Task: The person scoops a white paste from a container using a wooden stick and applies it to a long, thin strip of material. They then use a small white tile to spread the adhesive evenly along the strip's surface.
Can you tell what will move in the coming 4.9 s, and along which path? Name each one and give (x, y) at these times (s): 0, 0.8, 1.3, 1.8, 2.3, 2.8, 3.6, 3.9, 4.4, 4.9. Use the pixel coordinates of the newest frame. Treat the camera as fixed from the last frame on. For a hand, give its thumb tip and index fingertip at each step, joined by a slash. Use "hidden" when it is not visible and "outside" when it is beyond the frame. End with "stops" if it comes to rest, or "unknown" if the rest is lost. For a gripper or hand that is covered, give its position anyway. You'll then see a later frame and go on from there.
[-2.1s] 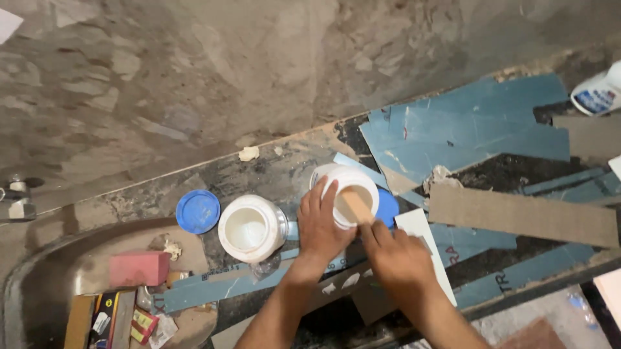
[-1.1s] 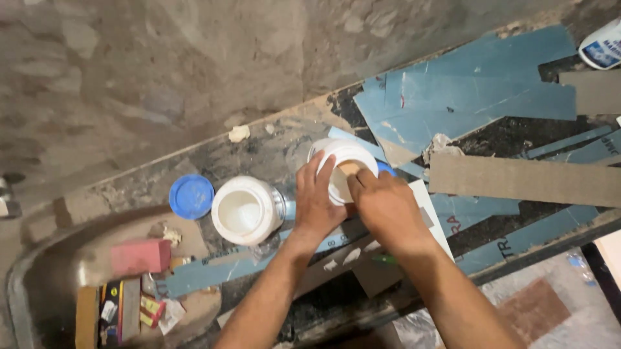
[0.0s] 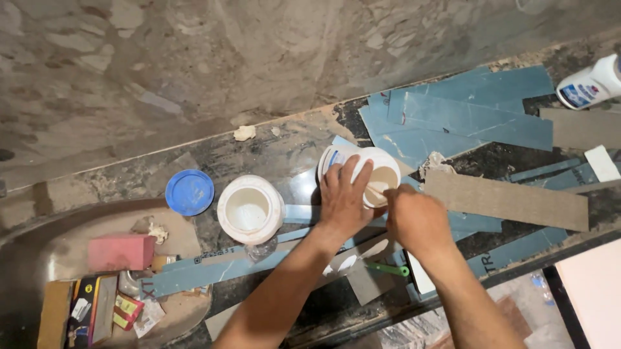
white plastic glue jar: (359, 174) (379, 157) (379, 167) (366, 171) (366, 171) (366, 171) (366, 171) (372, 167) (375, 170) (366, 175)
flat wooden stick: (382, 194) (377, 161) (448, 248) (417, 314) (373, 307) (353, 310) (439, 260) (434, 245) (384, 195) (381, 202)
left hand: (374, 207)/(371, 162) (366, 187)/(355, 151) (381, 201)/(349, 148) (345, 249)/(324, 213) (292, 310)/(283, 292) (304, 315)/(291, 290) (374, 218)/(333, 168) (380, 203)/(358, 149) (381, 214)/(363, 171) (377, 219)/(365, 180)
right hand: (393, 209)/(387, 194) (381, 182)/(379, 173) (492, 288)/(483, 278) outside/(411, 321) (392, 335)/(385, 317) outside/(364, 330) (447, 298)/(443, 284) (472, 283)/(465, 275) (389, 215)/(382, 197) (390, 211)/(388, 205)

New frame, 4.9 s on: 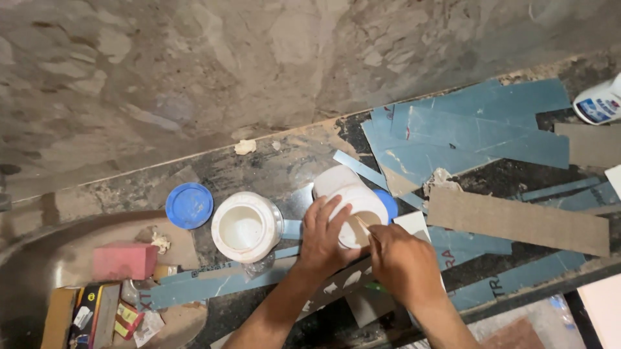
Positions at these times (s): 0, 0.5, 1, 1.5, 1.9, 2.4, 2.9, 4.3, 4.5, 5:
white plastic glue jar: (349, 202) (345, 206) (338, 212) (344, 215) (346, 222) (332, 222) (333, 229) stops
flat wooden stick: (365, 231) (347, 253) (343, 251) (354, 264) (378, 274) (424, 340) outside (346, 274) (353, 243) (347, 260)
long grey laminate strip: (325, 292) (325, 292) (325, 292) (325, 292) (325, 292) (325, 292) (337, 285) (328, 301) (324, 301) (325, 314)
left hand: (364, 246)/(348, 207) (366, 250)/(350, 210) (367, 252)/(354, 212) (369, 251)/(351, 210) (374, 250)/(351, 209) (362, 229)/(312, 184) (298, 343)/(287, 302) (293, 340)/(288, 312) (294, 332)/(285, 300) outside/(290, 319)
right hand: (374, 241)/(372, 234) (372, 263)/(364, 248) (386, 261)/(376, 247) (380, 247)/(379, 238) (394, 251)/(392, 242) (439, 343)/(431, 325) outside (380, 269)/(381, 247) (374, 243)/(377, 225) (353, 259)/(364, 235)

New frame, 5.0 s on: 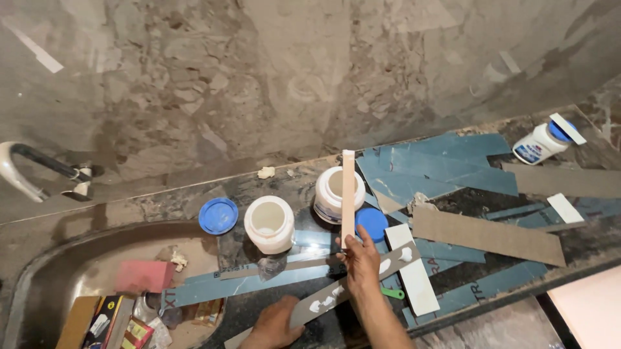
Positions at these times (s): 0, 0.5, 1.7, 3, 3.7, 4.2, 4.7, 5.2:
flat wooden stick: (348, 200) (537, 211) stops
long grey laminate strip: (327, 298) (341, 304) (364, 289) (552, 289) (596, 297) outside (618, 301) (598, 303)
small white tile: (568, 129) (568, 129) (568, 129) outside outside outside outside outside
left hand: (302, 329)/(297, 304) (302, 340)/(299, 311) (343, 281)/(362, 288) (535, 284)/(543, 285) (575, 274)/(581, 277) (615, 267)/outside (612, 272)/(606, 275) (588, 279)/(590, 287)
right hand: (350, 237)/(357, 226) (387, 297)/(371, 293) (508, 273)/(496, 268) (576, 135)/(571, 134) outside/(616, 189) outside outside outside

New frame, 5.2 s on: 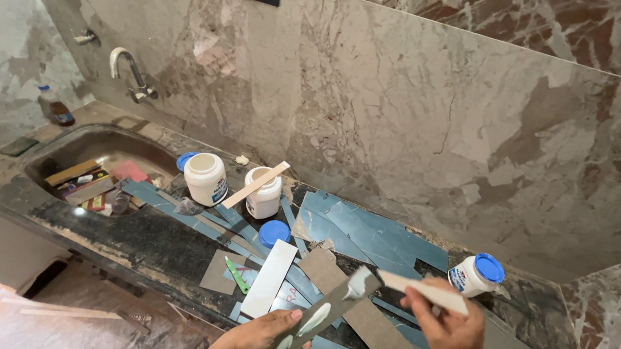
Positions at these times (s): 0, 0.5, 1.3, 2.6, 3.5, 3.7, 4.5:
long grey laminate strip: (291, 339) (287, 339) (282, 341) (289, 338) (290, 337) (284, 339) (268, 336)
small white tile: (423, 293) (409, 290) (388, 295) (371, 289) (397, 302) (384, 306) (380, 304)
left hand: (298, 309)/(308, 335) (292, 313)/(298, 338) (296, 307)/(298, 345) (304, 304)/(305, 341) (301, 304)/(305, 329) (299, 304)/(304, 338) (290, 304)/(292, 334)
right hand: (413, 293)/(414, 284) (400, 293)/(401, 287) (382, 300)/(385, 297) (362, 288)/(362, 276) (387, 306)/(383, 287) (391, 318)/(371, 296) (385, 317)/(370, 303)

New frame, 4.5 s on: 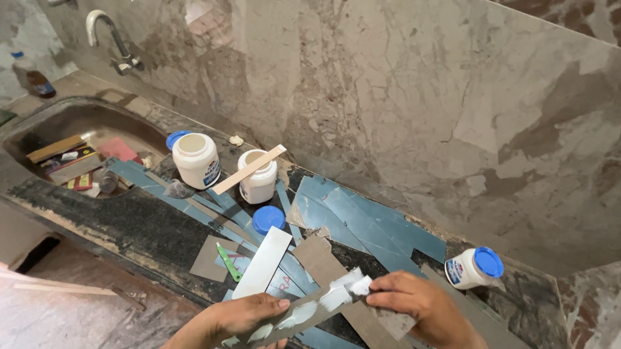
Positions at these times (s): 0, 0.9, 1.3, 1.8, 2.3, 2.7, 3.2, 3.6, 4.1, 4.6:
long grey laminate strip: (264, 331) (275, 332) (269, 331) (276, 333) (274, 334) (282, 330) (289, 329) (289, 324) (280, 299) (291, 259)
small white tile: (384, 308) (378, 285) (400, 294) (326, 314) (335, 321) (332, 313) (331, 303) (337, 303) (393, 286) (376, 279)
left hand: (287, 298)/(288, 328) (293, 302)/(291, 336) (285, 298)/(290, 324) (293, 298)/(293, 330) (293, 293)/(294, 331) (301, 287)/(307, 318) (301, 274)/(308, 327) (292, 272)/(317, 305) (293, 253)/(310, 279) (285, 169)/(317, 187)
right hand: (386, 314)/(371, 299) (370, 284)/(373, 272) (393, 295)/(396, 285) (331, 320)/(329, 303) (336, 325)/(331, 310) (327, 336)/(327, 309) (331, 301)/(329, 289) (336, 303)/(333, 293) (392, 287)/(383, 278) (378, 280)/(363, 271)

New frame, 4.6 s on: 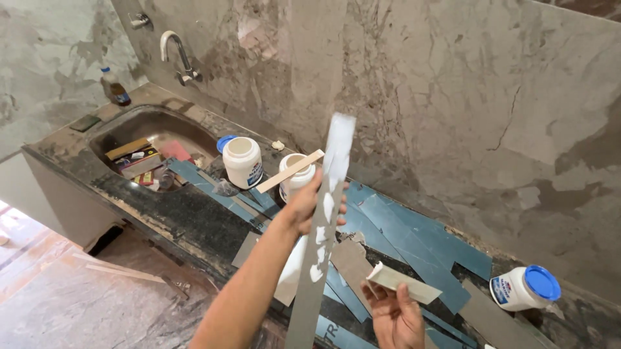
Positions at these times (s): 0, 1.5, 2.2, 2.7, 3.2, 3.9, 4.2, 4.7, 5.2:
long grey laminate strip: (319, 254) (339, 260) (343, 265) (344, 263) (344, 263) (343, 261) (343, 261) (338, 259) (336, 254)
small white tile: (404, 283) (390, 218) (404, 229) (385, 262) (367, 271) (368, 245) (383, 240) (400, 240) (348, 251)
left hand: (319, 167)/(349, 187) (326, 244)/(350, 263) (328, 249)/(349, 268) (329, 245)/(353, 268) (328, 248)/(352, 275) (327, 262)/(348, 279) (325, 264)/(345, 279) (316, 268)/(337, 282) (312, 277)/(335, 305)
right hand: (406, 284)/(391, 273) (400, 226)/(395, 219) (390, 234)/(383, 226) (388, 262)/(380, 253) (365, 268)/(356, 259) (357, 247)/(357, 238) (368, 245)/(365, 236) (392, 248)/(392, 243) (350, 256)/(347, 248)

